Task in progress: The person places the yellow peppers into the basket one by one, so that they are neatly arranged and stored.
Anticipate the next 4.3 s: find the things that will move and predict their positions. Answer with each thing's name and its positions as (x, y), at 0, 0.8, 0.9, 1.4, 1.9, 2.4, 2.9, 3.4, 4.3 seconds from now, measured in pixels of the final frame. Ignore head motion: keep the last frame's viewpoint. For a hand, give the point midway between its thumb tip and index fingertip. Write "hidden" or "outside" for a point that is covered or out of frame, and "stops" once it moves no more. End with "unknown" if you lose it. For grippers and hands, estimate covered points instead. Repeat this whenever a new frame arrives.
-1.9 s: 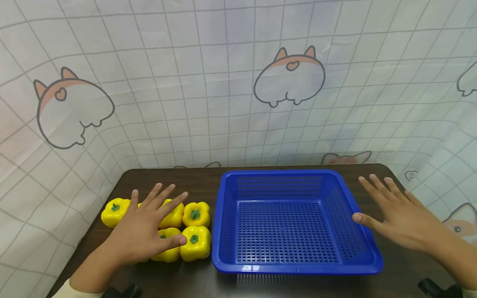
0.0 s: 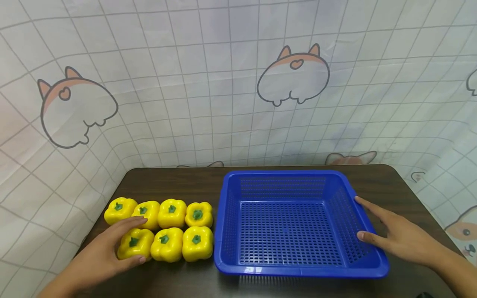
yellow bell pepper: (136, 245) (136, 245) (136, 245) (136, 246) (135, 246) (130, 247) (127, 240) (145, 221) (180, 204)
left hand: (151, 235) (141, 241) (140, 242) (138, 242) (136, 242) (130, 244) (126, 237) (143, 221) (177, 201)

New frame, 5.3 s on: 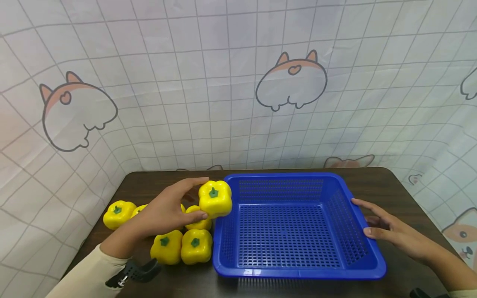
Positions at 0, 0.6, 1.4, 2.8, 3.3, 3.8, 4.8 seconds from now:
yellow bell pepper: (215, 199) (236, 198) (252, 196) (283, 195) (290, 196) (296, 197) (305, 201)
left hand: (209, 195) (229, 194) (245, 192) (275, 191) (282, 191) (287, 192) (297, 196)

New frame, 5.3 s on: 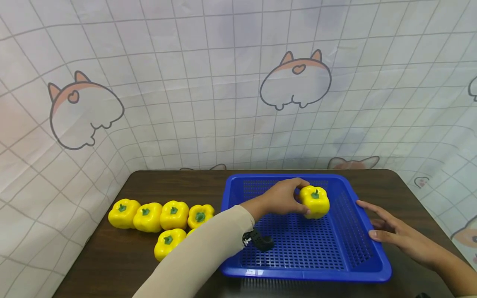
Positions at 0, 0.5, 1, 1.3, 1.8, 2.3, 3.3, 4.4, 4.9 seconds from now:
left hand: (306, 196) (311, 195) (313, 195) (314, 196) (314, 197) (316, 196) (305, 190) (263, 180) (240, 184)

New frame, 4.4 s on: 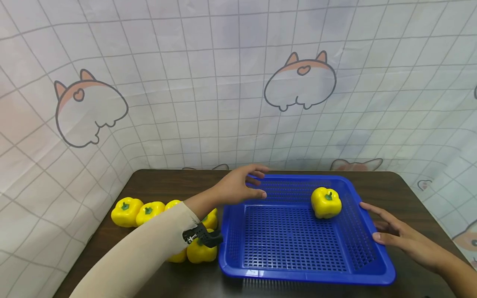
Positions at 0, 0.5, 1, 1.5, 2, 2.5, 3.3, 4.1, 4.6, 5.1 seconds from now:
yellow bell pepper: (177, 256) (177, 256) (177, 256) (177, 256) (177, 256) (177, 256) (177, 256) (173, 244) (171, 244) (166, 227)
left hand: (266, 181) (243, 185) (222, 192) (202, 205) (184, 218) (174, 228) (166, 237) (169, 239) (165, 237) (160, 223)

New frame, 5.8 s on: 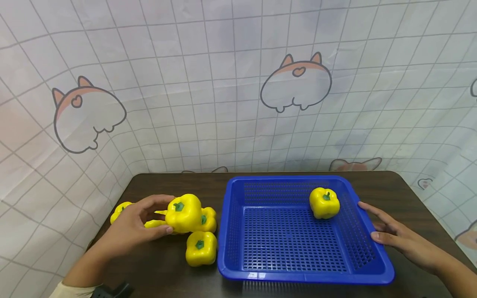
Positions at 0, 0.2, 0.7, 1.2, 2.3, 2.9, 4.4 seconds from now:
yellow bell pepper: (183, 214) (191, 210) (211, 208) (230, 208) (262, 207) (276, 204) (309, 210)
left hand: (176, 211) (183, 208) (202, 205) (221, 205) (252, 203) (266, 200) (297, 205)

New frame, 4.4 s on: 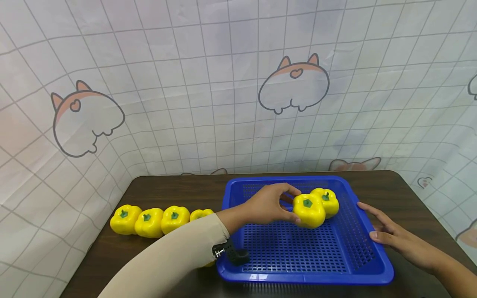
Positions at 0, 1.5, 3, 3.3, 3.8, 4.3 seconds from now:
yellow bell pepper: (309, 211) (327, 222) (331, 226) (332, 226) (335, 226) (337, 228)
left hand: (297, 206) (316, 217) (317, 221) stops

